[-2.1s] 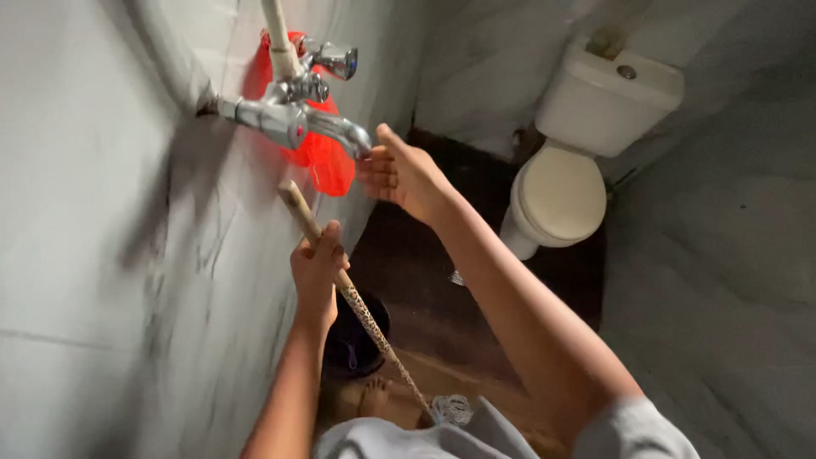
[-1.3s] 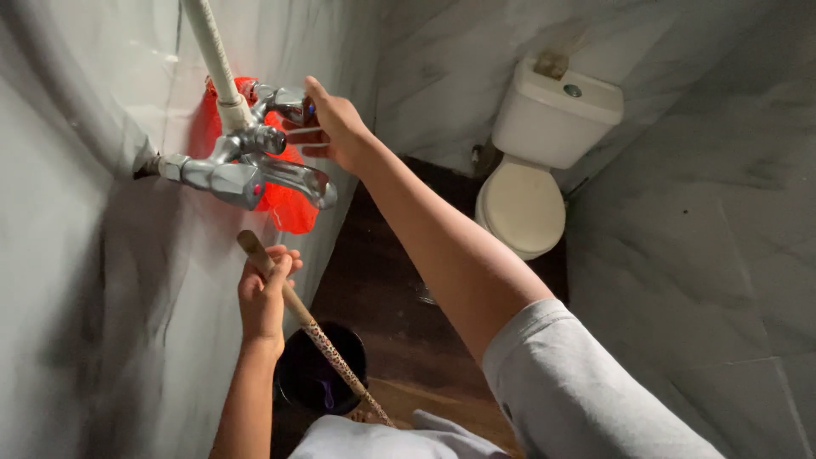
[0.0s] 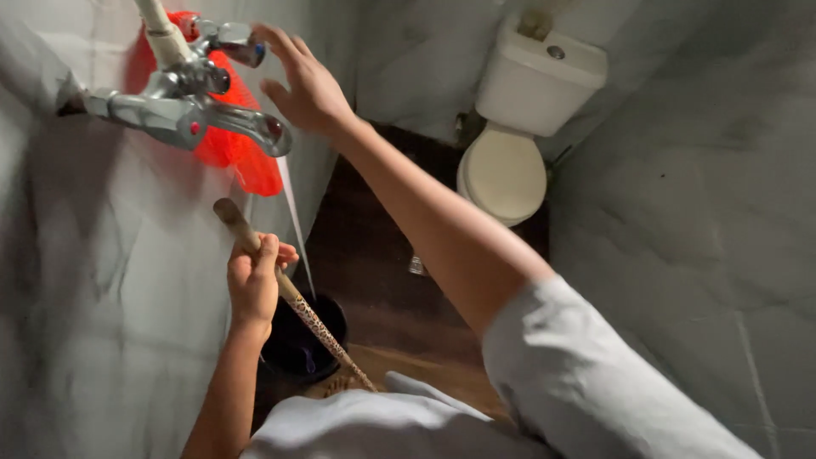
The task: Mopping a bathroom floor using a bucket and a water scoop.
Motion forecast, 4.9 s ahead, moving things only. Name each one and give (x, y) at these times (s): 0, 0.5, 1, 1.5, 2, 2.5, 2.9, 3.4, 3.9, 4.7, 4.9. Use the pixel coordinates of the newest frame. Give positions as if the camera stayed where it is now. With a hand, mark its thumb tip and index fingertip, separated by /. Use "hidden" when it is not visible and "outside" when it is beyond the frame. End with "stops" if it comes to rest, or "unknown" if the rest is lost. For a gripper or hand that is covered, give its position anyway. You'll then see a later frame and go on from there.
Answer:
string mop with leopard-print handle: (319, 331) (377, 323) (419, 361) (440, 379) (441, 428) (425, 393) (427, 394) (556, 423) outside outside outside
left hand: (270, 234)/(276, 242) (391, 239)/(395, 243) (499, 313)/(501, 326) (578, 369)/(565, 369) outside/(652, 443) (524, 450)/(529, 430) outside/(504, 436) outside outside outside outside
right hand: (264, 84)/(257, 27) (405, 157)/(387, 167) (496, 268)/(477, 292) (609, 325)/(595, 356) (679, 442)/outside (552, 441)/(547, 439) (539, 429)/(531, 439) outside outside outside outside

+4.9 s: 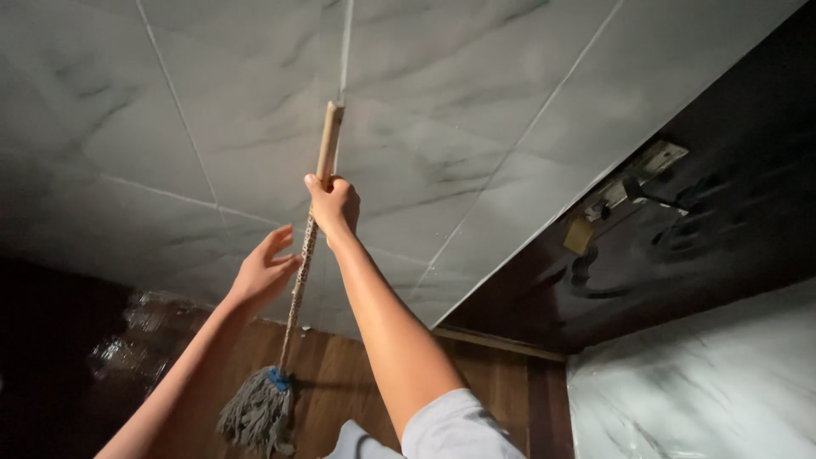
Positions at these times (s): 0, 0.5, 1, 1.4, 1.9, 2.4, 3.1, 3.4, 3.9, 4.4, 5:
string mop with leopard-print handle: (302, 268) (318, 258) (251, 399) stops
left hand: (299, 259)/(289, 226) (285, 253)/(279, 235) (117, 328)/(126, 317) outside outside outside unknown
right hand: (306, 175)/(314, 191) (310, 170)/(342, 170) (208, 255)/(208, 251) outside outside outside unknown

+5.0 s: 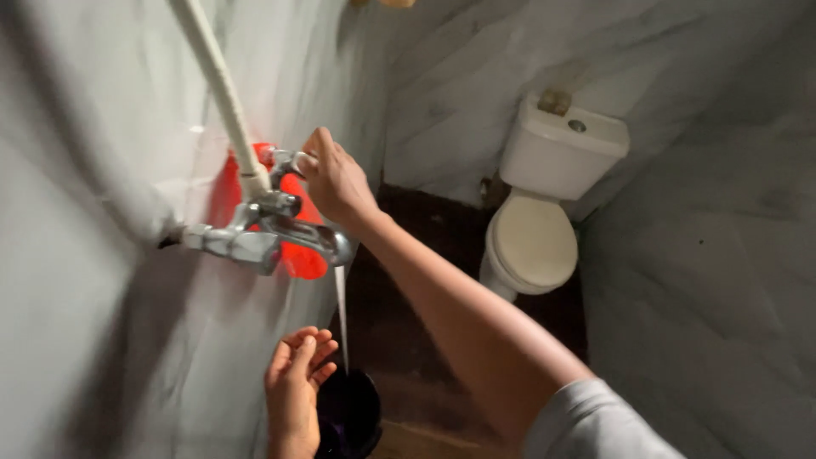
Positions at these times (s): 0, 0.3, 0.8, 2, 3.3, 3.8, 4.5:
black plastic bucket: (344, 414) (344, 414) (344, 414) (352, 373) (454, 410) (462, 449) outside
chrome tap knob with blue dot: (306, 163) (293, 150) (303, 145) hidden hidden hidden hidden
left hand: (305, 341)/(313, 333) (310, 321)/(317, 315) (336, 306)/(340, 302) (320, 419)/(298, 422) (378, 436)/(373, 434) outside outside
right hand: (299, 163)/(309, 153) (295, 135)/(295, 155) (401, 262)/(393, 269) (418, 406)/(407, 410) outside outside outside

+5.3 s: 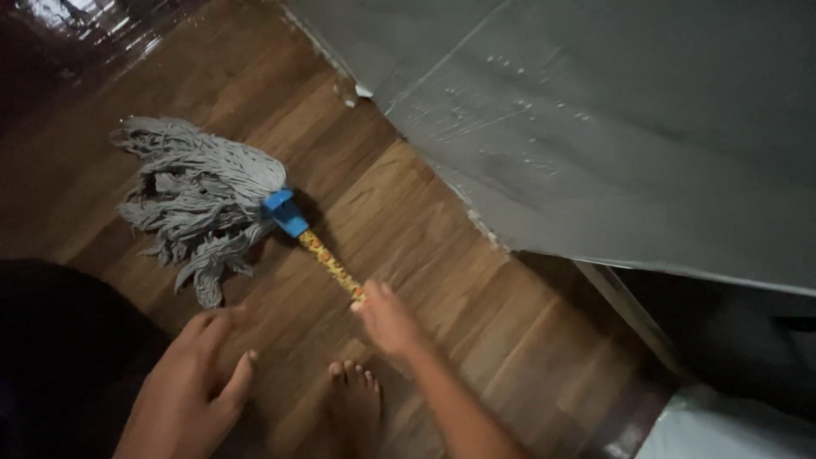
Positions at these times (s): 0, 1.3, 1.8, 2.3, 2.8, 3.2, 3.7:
string mop with leopard-print handle: (357, 296) (653, 357) (635, 235) (641, 278) (603, 267) stops
black plastic bucket: (64, 357) (64, 357) (64, 357) (64, 357) (64, 357) (64, 357) outside
right hand: (357, 303)/(371, 297) (532, 316)/(536, 314) (446, 310)/(432, 285) outside/(671, 421) (477, 322)/(443, 320) (94, 333)/(88, 337) outside

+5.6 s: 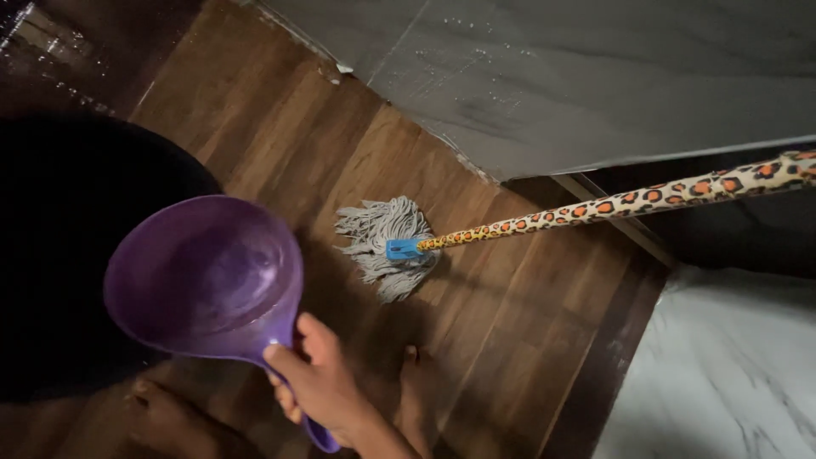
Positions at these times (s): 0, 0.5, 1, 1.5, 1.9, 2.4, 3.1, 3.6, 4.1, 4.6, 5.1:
black plastic bucket: hidden (100, 248) (100, 248) (100, 248) (100, 248) (100, 248) (4, 308) (71, 323) (212, 376) (302, 353) (413, 399)
purple water scoop: (210, 283) (326, 323) (377, 371) (435, 334) (491, 314) (554, 312) (322, 298) (74, 295) (185, 379) (319, 375) (459, 393)
right hand: (267, 350)/(276, 346) (344, 393)/(342, 374) (382, 430)/(386, 409) (439, 382)/(434, 390) (479, 357)/(485, 354) (491, 369)/(518, 360) (288, 415)/(322, 382) (155, 379)/(148, 330) (242, 408)/(217, 389) (335, 420)/(334, 408) (413, 449)/(417, 427)

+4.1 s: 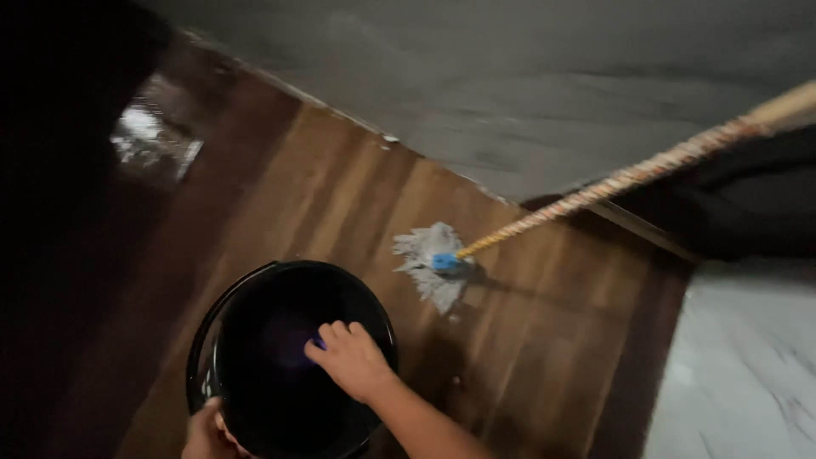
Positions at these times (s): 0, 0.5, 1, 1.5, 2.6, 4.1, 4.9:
black plastic bucket: (301, 360) (364, 342) (455, 364) (543, 326) (538, 286) (632, 346) (469, 300)
purple water scoop: (293, 340) (379, 348) (488, 352) (602, 357) outside (561, 323) (661, 375)
left hand: (194, 427)/(206, 441) (275, 371)/(288, 387) (418, 367)/(421, 377) (524, 347)/(513, 347) (542, 309)/(501, 293) (663, 306)/(631, 319) (456, 299)/(438, 305)
right hand: (331, 361)/(313, 349) (396, 382)/(394, 375) (462, 410)/(464, 395) (592, 410)/(580, 422) (788, 386)/outside (568, 356)/(570, 334) (666, 420)/(668, 406)

